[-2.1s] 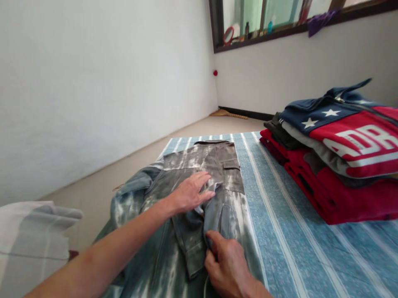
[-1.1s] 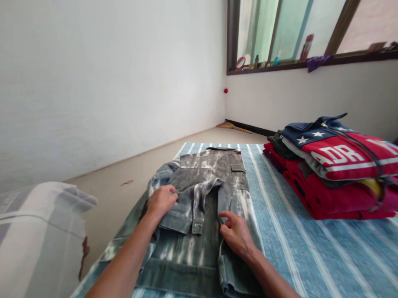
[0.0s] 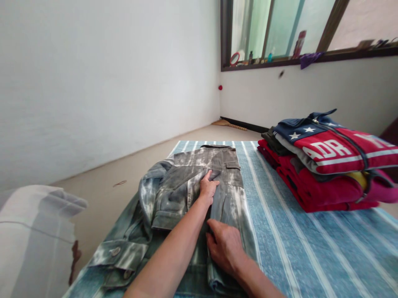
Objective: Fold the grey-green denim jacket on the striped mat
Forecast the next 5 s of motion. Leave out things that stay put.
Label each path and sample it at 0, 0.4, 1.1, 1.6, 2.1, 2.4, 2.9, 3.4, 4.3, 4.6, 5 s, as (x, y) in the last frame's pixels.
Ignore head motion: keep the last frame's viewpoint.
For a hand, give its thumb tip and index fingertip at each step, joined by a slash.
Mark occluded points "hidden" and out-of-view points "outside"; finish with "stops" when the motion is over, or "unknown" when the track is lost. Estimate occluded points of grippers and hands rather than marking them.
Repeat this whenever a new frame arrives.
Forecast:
grey-green denim jacket: (190, 214) (191, 213) (192, 215) (191, 215) (188, 214) (187, 208) (186, 205) (188, 204) (187, 196) (186, 193) (185, 190)
left hand: (217, 182)/(211, 169) (217, 186)/(218, 172) (234, 282)/(232, 238) (226, 281)/(223, 231) (186, 233)/(190, 212) (179, 198)/(184, 198) (225, 240)/(226, 239) (233, 249)/(228, 247) (228, 219)/(219, 196) (229, 221)/(219, 196) (219, 193)/(206, 180)
right hand: (212, 235)/(208, 234) (212, 234)/(209, 235) (226, 225)/(228, 209) (218, 234)/(220, 220) (213, 245)/(211, 227) (203, 238)/(207, 212) (227, 200)/(225, 199) (229, 198)/(231, 188) (227, 196)/(224, 193) (210, 178)/(208, 171) (205, 165)/(210, 158)

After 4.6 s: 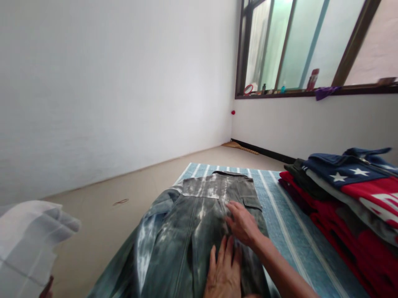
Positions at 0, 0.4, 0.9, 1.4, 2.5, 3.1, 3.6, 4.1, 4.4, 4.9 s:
grey-green denim jacket: (198, 236) (195, 230) (201, 242) (202, 268) (195, 289) (192, 274) (195, 271) (194, 274) (193, 275) (185, 282)
left hand: outside/(239, 246) (241, 244)/(223, 219) (240, 245)/(224, 219) outside/(235, 271) outside/(237, 283) outside/(236, 288) outside outside outside outside
right hand: (228, 218)/(226, 207) (221, 196)/(227, 188) (223, 205)/(228, 196) (226, 241)/(230, 224) (223, 276)/(226, 253) (221, 277)/(224, 254) (217, 277)/(217, 257) outside outside (165, 266)/(157, 267)

